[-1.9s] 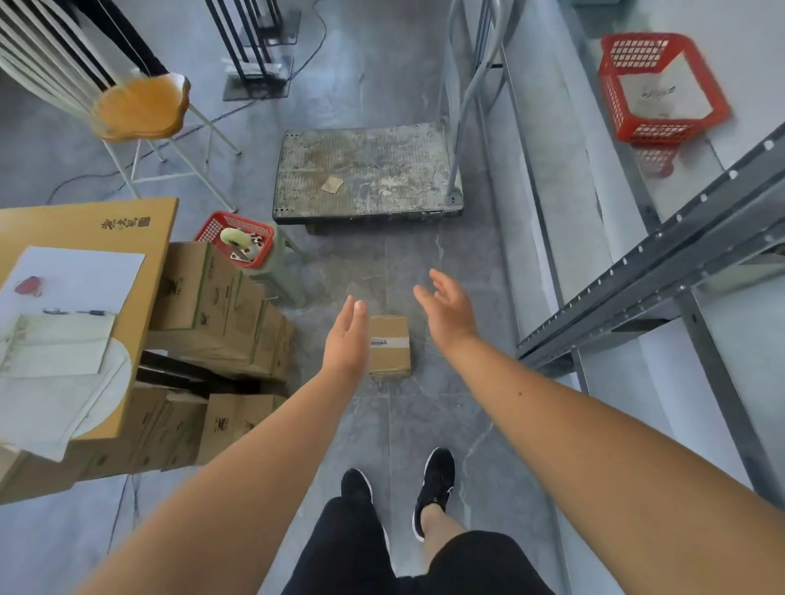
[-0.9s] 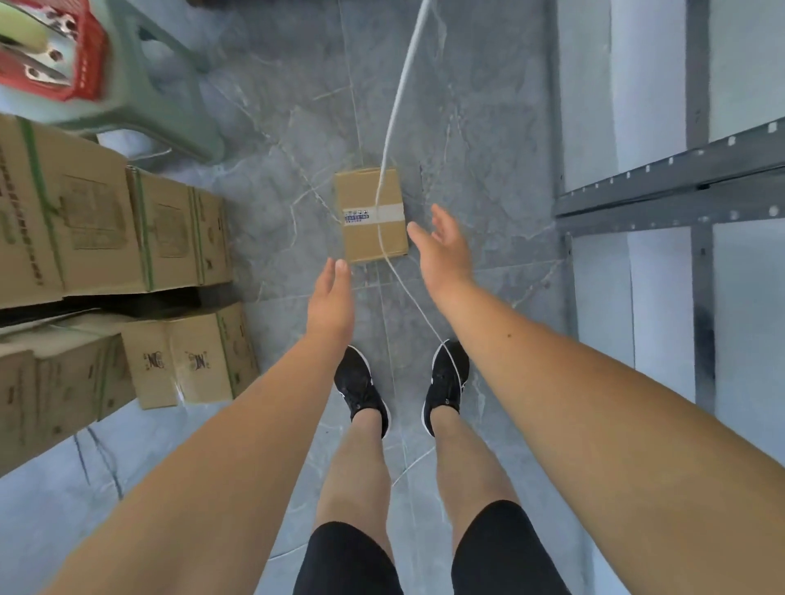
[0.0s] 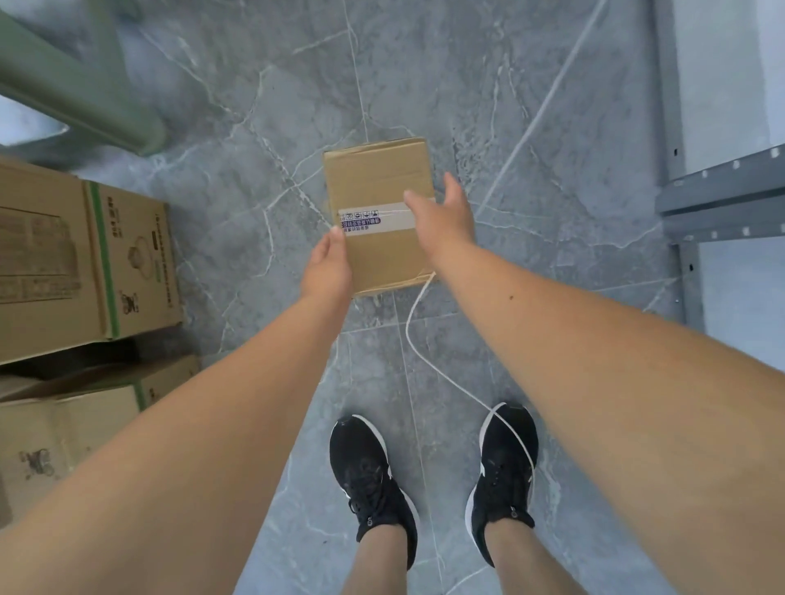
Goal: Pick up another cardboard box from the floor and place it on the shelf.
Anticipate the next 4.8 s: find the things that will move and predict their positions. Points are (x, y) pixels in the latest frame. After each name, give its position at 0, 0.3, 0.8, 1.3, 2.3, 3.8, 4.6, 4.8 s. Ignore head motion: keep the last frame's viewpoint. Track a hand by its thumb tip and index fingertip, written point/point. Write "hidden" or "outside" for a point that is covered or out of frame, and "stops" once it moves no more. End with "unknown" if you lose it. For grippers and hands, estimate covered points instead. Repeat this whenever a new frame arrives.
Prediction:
small cardboard box with shipping label and 济南 note: (380, 217) (384, 216) (375, 214) (363, 178) hidden hidden hidden hidden
left hand: (335, 228)/(334, 234) (340, 218)/(341, 225) (332, 211)/(329, 222) (272, 155)/(291, 188) unknown
right hand: (403, 191)/(443, 176) (416, 217)/(443, 205) (402, 216)/(425, 202) (416, 146)/(427, 144) unknown

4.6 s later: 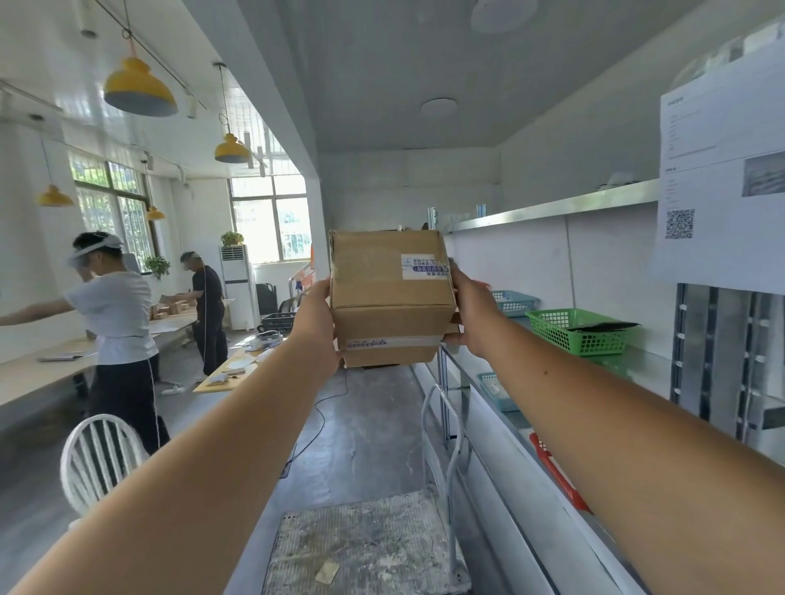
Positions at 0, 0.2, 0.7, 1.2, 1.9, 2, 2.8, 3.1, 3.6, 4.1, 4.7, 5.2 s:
small cardboard box with shipping label and 济南 note: (391, 296) (394, 298) (400, 319) (393, 319) (383, 319) (378, 314) (382, 315) (369, 296) (366, 304) (370, 307) (371, 312) (367, 306)
left hand: (335, 283)/(352, 287) (335, 289)/(351, 290) (341, 296)/(362, 304) (321, 280)/(355, 289) (324, 283)/(341, 293) (317, 283)/(338, 289) (334, 309)/(328, 286) (319, 268)/(318, 273) (293, 255)/(300, 268) (283, 300)/(311, 301) (300, 359)/(300, 321) (262, 311)/(308, 313)
right hand: (446, 264)/(428, 285) (442, 260)/(421, 287) (451, 265)/(435, 292) (445, 257)/(410, 286) (427, 269)/(399, 286) (422, 263)/(396, 286) (424, 275)/(392, 309) (400, 298)/(400, 300) (393, 331)/(415, 302) (417, 302)/(425, 300) (417, 317)/(419, 304) (412, 308)/(419, 297)

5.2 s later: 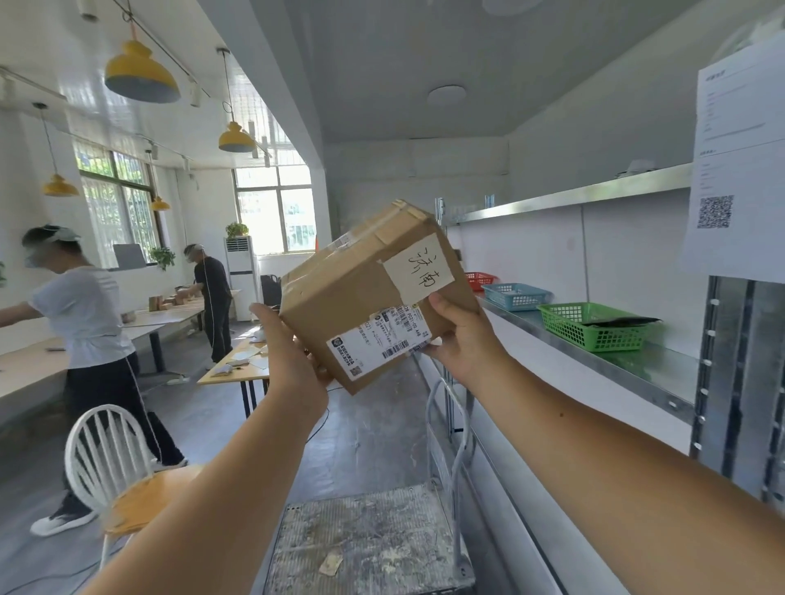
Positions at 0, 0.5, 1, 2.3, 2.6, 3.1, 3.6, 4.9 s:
small cardboard box with shipping label and 济南 note: (375, 297) (389, 298) (387, 309) (395, 317) (401, 324) (481, 337) (691, 390) hidden
left hand: (263, 302)/(313, 305) (314, 339)/(315, 318) (317, 328)/(331, 322) (343, 311)/(352, 307) (345, 315)/(368, 315) (406, 322)/(452, 321) (575, 364)/(663, 378) unknown
right hand: (424, 299)/(430, 288) (420, 288)/(407, 290) (426, 290)/(397, 310) (446, 293)/(408, 302) (457, 300)/(418, 312) (562, 317)/(507, 330) outside/(727, 383) unknown

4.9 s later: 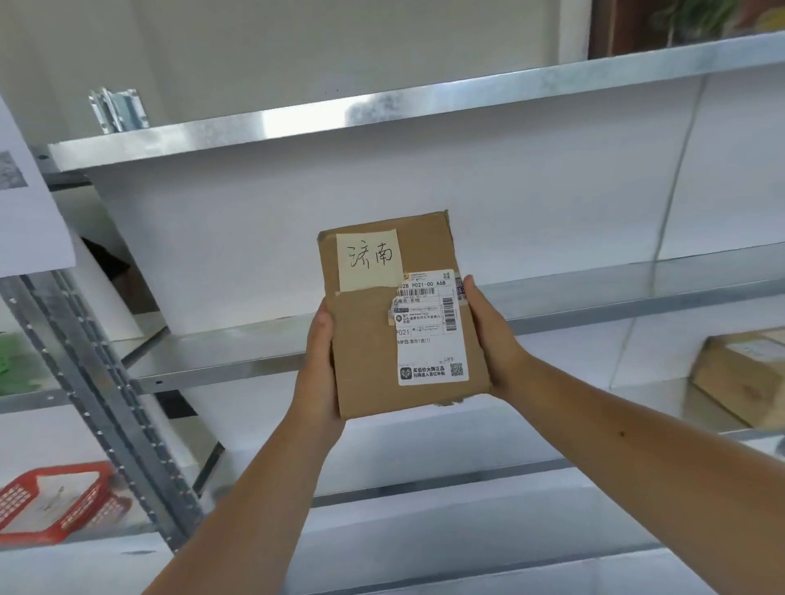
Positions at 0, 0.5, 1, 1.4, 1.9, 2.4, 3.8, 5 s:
small cardboard box with shipping label and 济南 note: (401, 315) (646, 295) (734, 266) (752, 239) outside outside outside outside
left hand: (326, 310)/(365, 302) (573, 292)/(597, 291) (668, 251)/(675, 255) (703, 224)/(697, 231) outside outside outside outside
right hand: (468, 280)/(409, 302) (740, 258)/(657, 284) outside/(762, 257) outside/(764, 233) outside outside outside outside

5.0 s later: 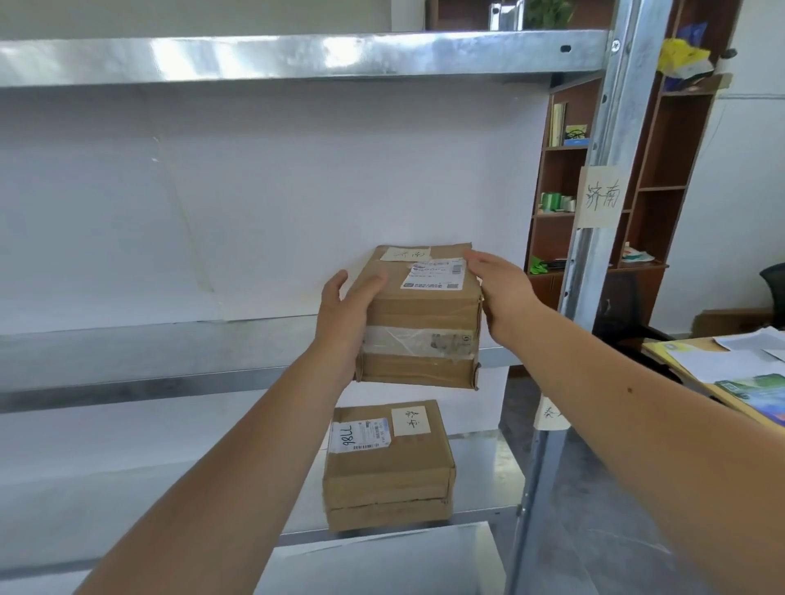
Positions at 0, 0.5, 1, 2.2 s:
small cardboard box with shipping label and 济南 note: (417, 313) (410, 314) (389, 301) (391, 295)
left hand: (379, 272)/(350, 271) (337, 259)/(309, 266) (361, 288)/(315, 256) (366, 317)/(346, 265)
right hand: (470, 267)/(460, 257) (443, 285)/(443, 278) (396, 291)/(394, 289) (431, 262)/(426, 226)

